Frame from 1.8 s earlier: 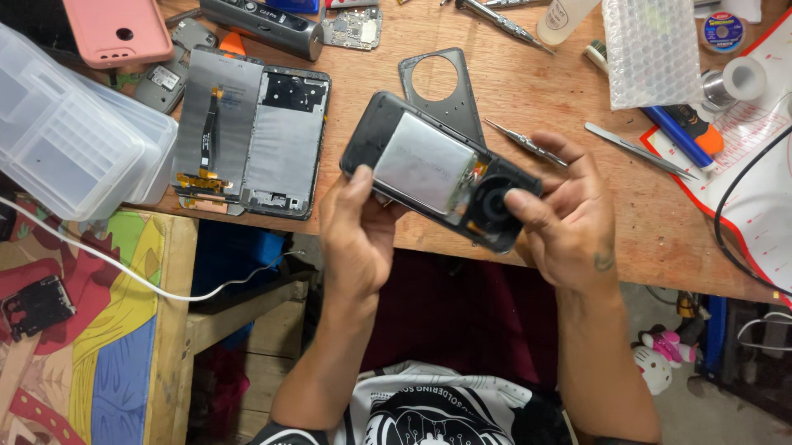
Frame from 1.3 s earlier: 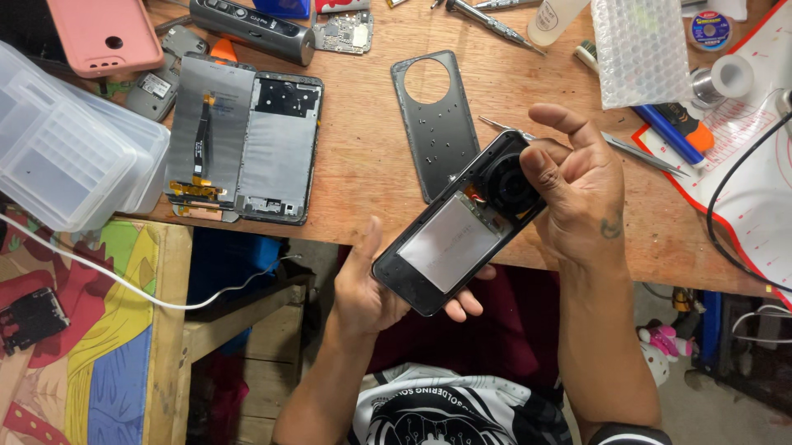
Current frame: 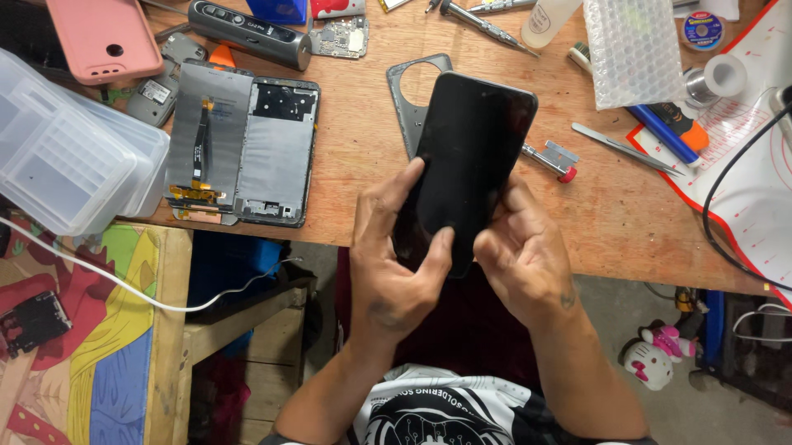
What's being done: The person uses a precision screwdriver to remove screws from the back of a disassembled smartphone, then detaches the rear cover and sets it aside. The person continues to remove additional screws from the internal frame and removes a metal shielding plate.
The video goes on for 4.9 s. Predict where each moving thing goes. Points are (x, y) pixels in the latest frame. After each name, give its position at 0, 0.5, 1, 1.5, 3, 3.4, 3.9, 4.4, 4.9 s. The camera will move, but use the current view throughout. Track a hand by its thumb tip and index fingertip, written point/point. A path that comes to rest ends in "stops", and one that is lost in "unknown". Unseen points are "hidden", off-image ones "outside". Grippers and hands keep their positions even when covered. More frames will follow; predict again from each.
black smartphone with open back: (465, 171) (505, 163) (505, 165) (510, 165) (481, 202) (486, 193) (493, 187) (496, 178) (492, 179)
left hand: (444, 238)/(413, 166) (464, 270)/(463, 209) (472, 274)/(476, 226) (467, 270)/(473, 232) (455, 188)/(453, 145) (451, 169)/(456, 159) (444, 175)/(450, 170) (435, 172)/(451, 160) (444, 170)/(451, 166)
right hand: (479, 241)/(468, 158) (489, 196)/(506, 121) (490, 200)/(506, 124) (487, 201)/(506, 124) (456, 243)/(486, 136) (441, 243)/(503, 121) (446, 238)/(530, 127) (447, 227)/(529, 110) (447, 235)/(511, 111)

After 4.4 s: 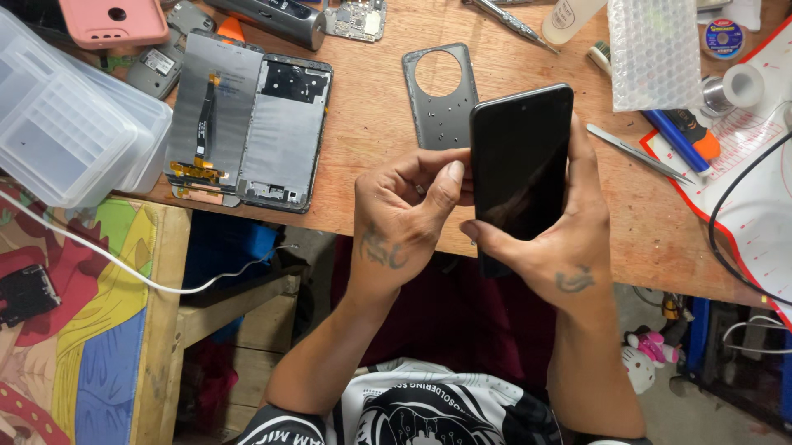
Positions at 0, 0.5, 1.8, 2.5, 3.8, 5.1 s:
black smartphone with open back: (520, 177) (515, 177) (516, 160) (524, 159) (548, 151) (508, 174)
left hand: (457, 167)/(473, 155) (466, 165)/(473, 161) (460, 136)/(459, 152) (471, 138)/(470, 148) (440, 87)/(442, 95) (475, 156)/(474, 105)
right hand: (464, 224)/(558, 109) (463, 232)/(538, 108) (469, 203)/(570, 83) (478, 201)/(585, 90) (485, 186)/(570, 79) (460, 226)/(515, 109)

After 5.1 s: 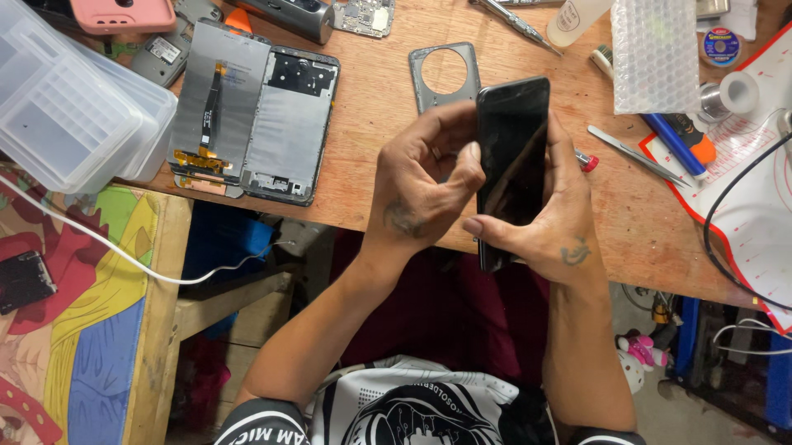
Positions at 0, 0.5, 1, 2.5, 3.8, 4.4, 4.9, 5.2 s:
black smartphone with open back: (512, 173) (494, 180) (488, 197) (547, 169) (542, 162) (521, 173) (513, 170) (502, 175)
left hand: (481, 154)/(481, 105) (444, 125)/(465, 106) (438, 184)/(460, 145) (487, 254)/(491, 208) (496, 232)/(509, 191) (483, 182)/(494, 155) (469, 158)/(480, 155) (458, 145)/(470, 118)
right hand: (464, 223)/(521, 110) (459, 238)/(521, 109) (497, 251)/(482, 131) (560, 182)/(559, 123) (503, 209)/(573, 90) (480, 231)/(550, 92) (469, 232)/(544, 91) (467, 237)/(534, 96)

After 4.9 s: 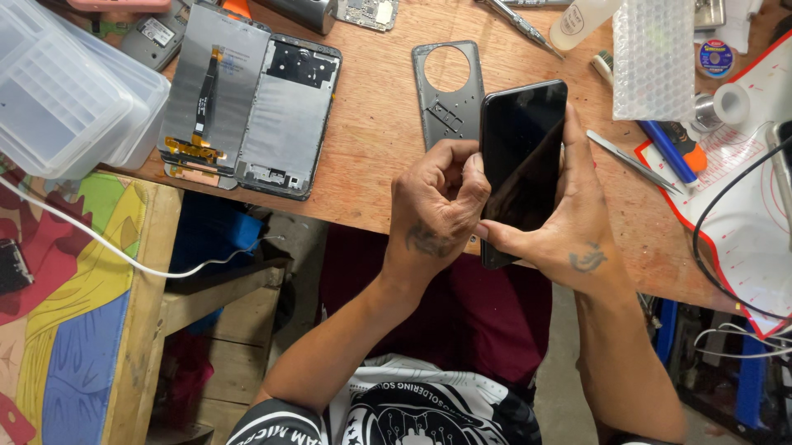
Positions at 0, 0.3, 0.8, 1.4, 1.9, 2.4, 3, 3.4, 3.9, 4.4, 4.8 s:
black smartphone with open back: (521, 171) (512, 175) (503, 178) (508, 181) (511, 204) (512, 204) (509, 196) (500, 119) (533, 134) (537, 146) (543, 151)
left hand: (479, 158)/(488, 155) (470, 144)/(482, 118) (455, 139)/(465, 146) (451, 170)/(485, 138) (462, 174)/(491, 182) (459, 173)/(488, 197) (447, 175)/(481, 169) (421, 187)/(445, 174) (458, 209)/(480, 171) (478, 236)/(492, 187) (479, 237)/(491, 193)
right hand: (474, 231)/(555, 95) (473, 236)/(545, 99) (477, 243)/(537, 102) (507, 247)/(499, 115) (542, 253)/(474, 143) (553, 256)/(475, 143) (550, 244)/(487, 137) (544, 212)/(562, 136) (544, 164)/(551, 118) (508, 193)/(540, 128) (521, 205)/(533, 133)

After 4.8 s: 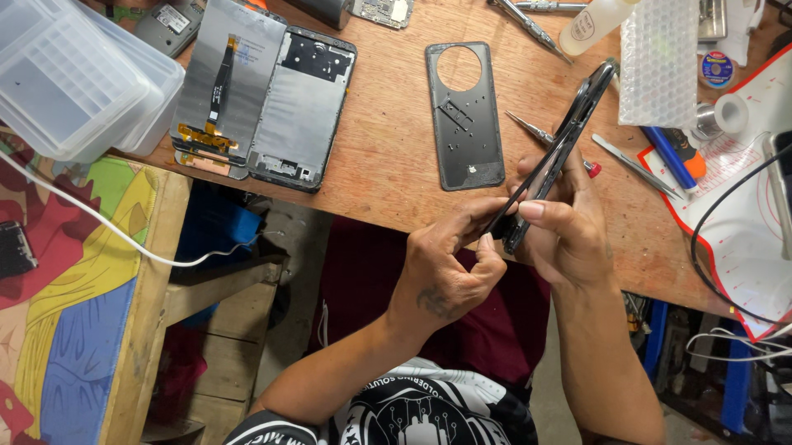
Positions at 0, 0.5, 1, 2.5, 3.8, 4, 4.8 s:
black smartphone with open back: (556, 157) (537, 183) (535, 187) (557, 187) (574, 198) (578, 194) (593, 174)
round black camera cover: hidden hidden hidden (535, 131) (503, 137) (502, 141) (396, 119)
left hand: (490, 239)/(505, 196) (565, 138)/(536, 81) (557, 120)/(556, 63) (541, 158)/(547, 90) (492, 171)/(503, 103) (491, 177)/(506, 104) (392, 144)/(389, 85)
right hand: (531, 209)/(544, 140) (517, 237)/(530, 131) (508, 247)/(524, 125) (600, 240)/(530, 185) (629, 251)/(542, 173) (646, 240)/(551, 171) (664, 209)/(579, 157)

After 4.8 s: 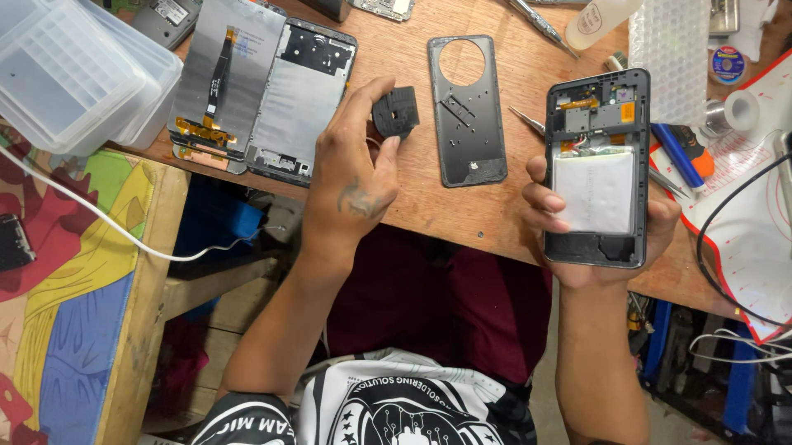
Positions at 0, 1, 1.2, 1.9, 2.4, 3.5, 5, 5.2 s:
black smartphone with open back: (596, 168) (472, 171) (455, 172) (440, 177) (443, 175) (444, 167) (449, 161) (452, 161)
silver precision screwdriver with red cap: (531, 122) (531, 122) (531, 122) (522, 173) (528, 183) (540, 165) stops
left hand: (392, 138)/(388, 78) (480, 153)/(520, 140) (459, 158)/(500, 147) (437, 178)/(480, 163) (436, 170)/(477, 167) (425, 126)/(470, 165) (426, 116)/(474, 149) (441, 117)/(473, 132)
right hand: (670, 204)/(583, 151) (534, 190)/(497, 159) (534, 178)/(531, 156) (519, 188)/(532, 161) (520, 183)/(534, 165) (521, 169)/(546, 146) (520, 174)/(537, 167) (531, 169)/(541, 162)

